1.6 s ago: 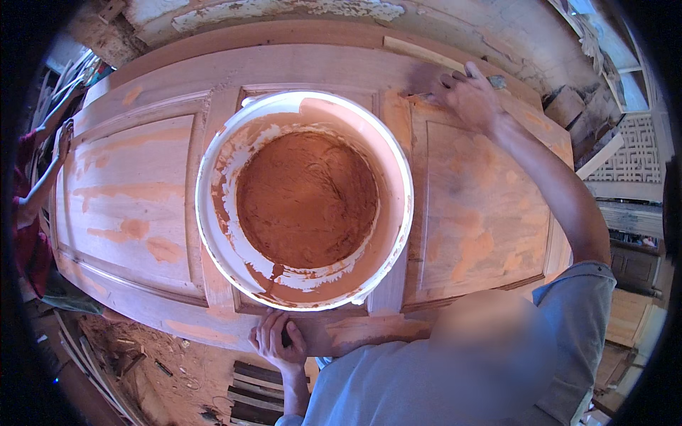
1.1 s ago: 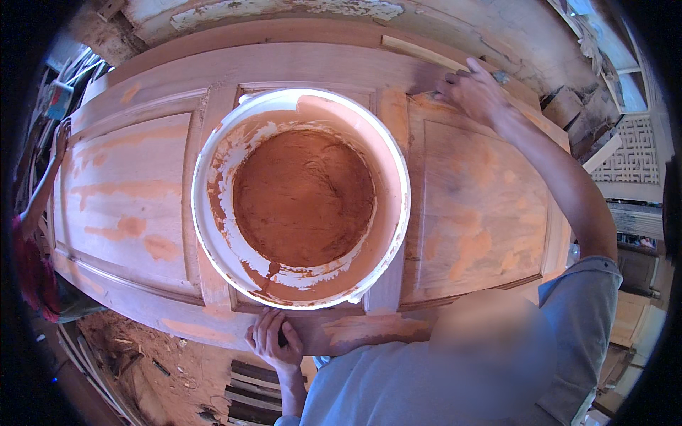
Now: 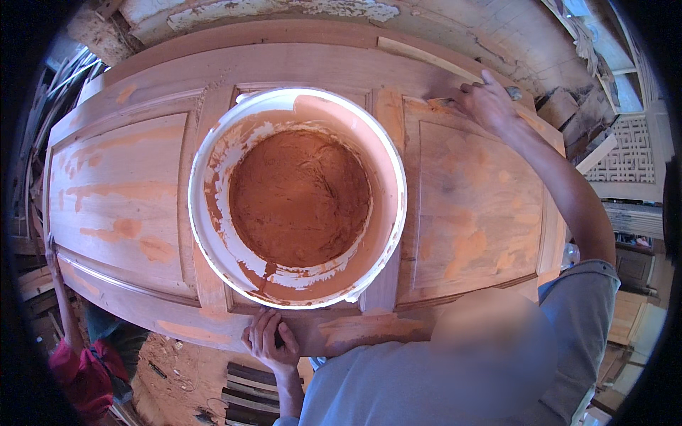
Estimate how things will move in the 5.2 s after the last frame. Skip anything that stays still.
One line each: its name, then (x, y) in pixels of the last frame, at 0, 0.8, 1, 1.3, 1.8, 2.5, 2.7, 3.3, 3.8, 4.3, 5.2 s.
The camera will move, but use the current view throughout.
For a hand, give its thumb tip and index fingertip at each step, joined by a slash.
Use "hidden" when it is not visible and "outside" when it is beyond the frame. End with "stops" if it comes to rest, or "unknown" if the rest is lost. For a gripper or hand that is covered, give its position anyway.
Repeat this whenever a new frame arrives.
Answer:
metal putty knife: (473, 98) (493, 107) (494, 116) (471, 142) (450, 156) (453, 174) (459, 174) (480, 207) (510, 203) (462, 209) (482, 181)
right hand: (455, 104)/(458, 99) (481, 109)/(485, 103) (482, 115)/(488, 110) (461, 137)/(468, 125) (443, 143)/(446, 134) (459, 158)/(452, 156) (455, 161)/(457, 155) (479, 187)/(473, 187) (503, 191)/(508, 173) (455, 197)/(465, 183) (465, 195)/(467, 126)

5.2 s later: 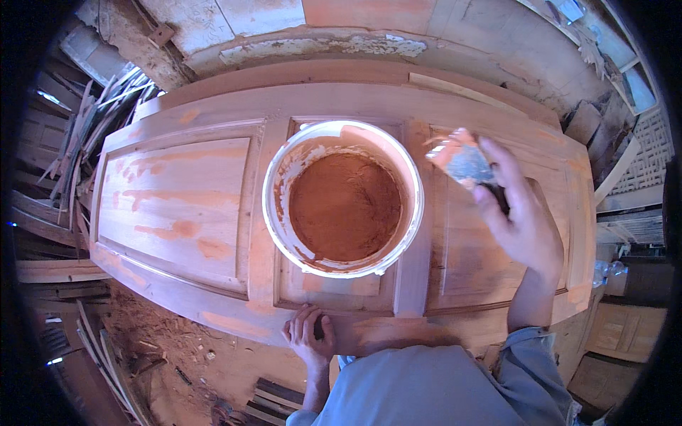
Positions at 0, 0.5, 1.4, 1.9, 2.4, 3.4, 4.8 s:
metal putty knife: (485, 183) (490, 248) (469, 352) (482, 344) (455, 345) (495, 357) (488, 165)
left hand: (323, 317)/(318, 313) (321, 312)/(316, 308) (297, 304)/(292, 299) (299, 306)/(294, 300) (301, 304)/(297, 298) (304, 305)/(299, 298) (317, 318)/(313, 314)
right hand: (474, 197)/(468, 140) (486, 261)/(484, 246) (468, 349)/(465, 350) (489, 343)/(473, 348) (464, 342)/(450, 349) (497, 350)/(496, 354) (481, 162)/(481, 154)

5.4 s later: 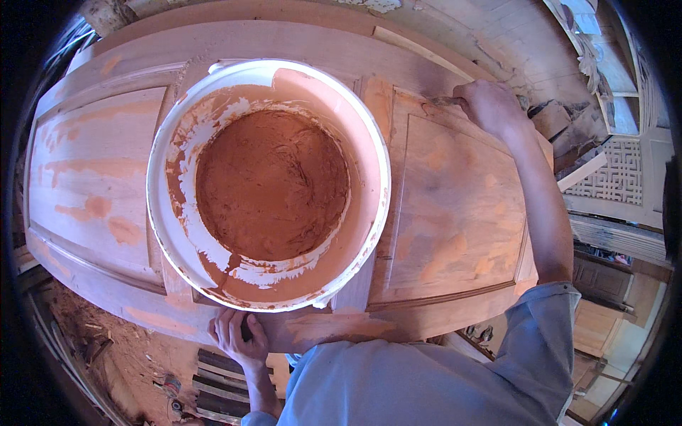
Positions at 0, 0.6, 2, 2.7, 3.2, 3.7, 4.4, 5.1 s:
metal putty knife: (469, 102) (461, 95) (460, 91) (490, 120) (466, 91) (463, 91) (466, 90) (480, 100)
right hand: (465, 102)/(464, 101) (452, 99)/(460, 101) (454, 94)/(461, 100) (473, 118)/(481, 123) (449, 103)/(468, 98) (450, 100)/(464, 96) (443, 102)/(464, 96) (463, 107)/(480, 106)

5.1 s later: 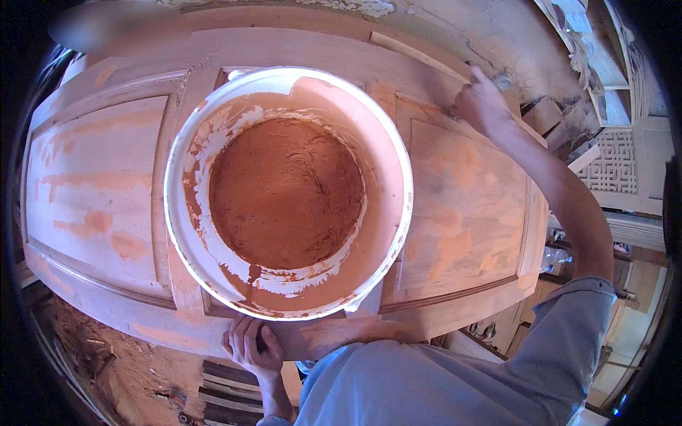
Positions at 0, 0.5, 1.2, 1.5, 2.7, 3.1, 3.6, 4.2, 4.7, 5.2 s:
metal putty knife: (474, 100) (468, 106) (464, 96) (466, 97) (474, 101) (462, 96) (478, 102) (485, 114) (482, 106) (477, 108)
right hand: (458, 108)/(475, 106) (446, 120)/(464, 113) (448, 110)/(461, 100) (455, 107)/(461, 102) (455, 107)/(466, 107) (446, 104)/(459, 107) (464, 106)/(474, 108) (468, 122)/(483, 118) (469, 113)/(477, 109) (462, 117)/(473, 110)

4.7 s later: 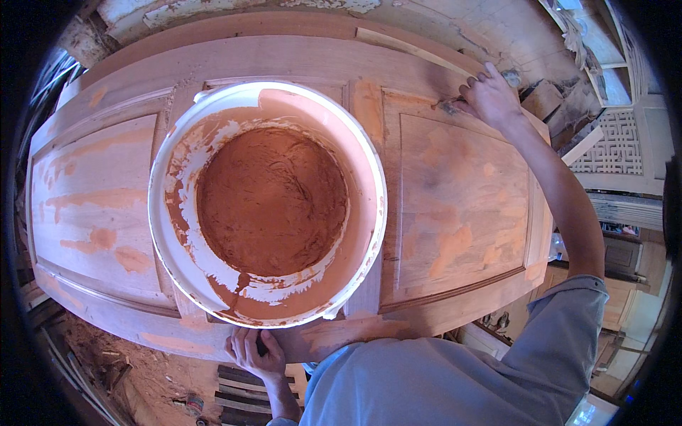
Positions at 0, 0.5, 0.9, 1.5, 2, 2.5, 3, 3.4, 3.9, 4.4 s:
metal putty knife: (476, 95) (471, 97) (466, 89) (473, 93) (469, 91) (483, 95) (467, 89) (464, 82) (498, 107) (459, 165)
right hand: (463, 103)/(472, 97) (456, 107)/(468, 100) (458, 97)/(464, 99) (468, 99)/(471, 98) (456, 104)/(467, 96) (471, 107)/(480, 103) (455, 100)/(464, 96) (452, 99)/(460, 91) (480, 113)/(491, 105) (452, 161)/(464, 137)

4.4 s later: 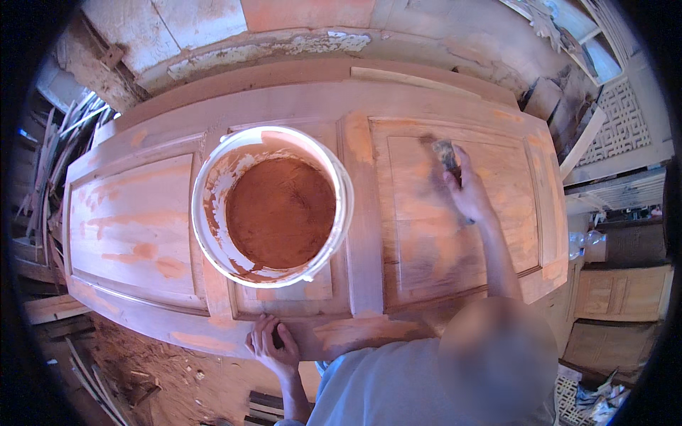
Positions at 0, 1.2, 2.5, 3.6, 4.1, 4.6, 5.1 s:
metal putty knife: (454, 174) (451, 126) (433, 123) (413, 120) (405, 119) (396, 118) (446, 107)
left hand: (279, 324)/(276, 321) (367, 323)/(357, 320) (365, 326)/(358, 324) stops
right hand: (447, 171)/(455, 148) (448, 125)/(448, 116) (430, 123)/(432, 116) (409, 120)/(411, 113) (403, 120)/(403, 111) (396, 118)/(394, 109) (443, 108)/(442, 102)

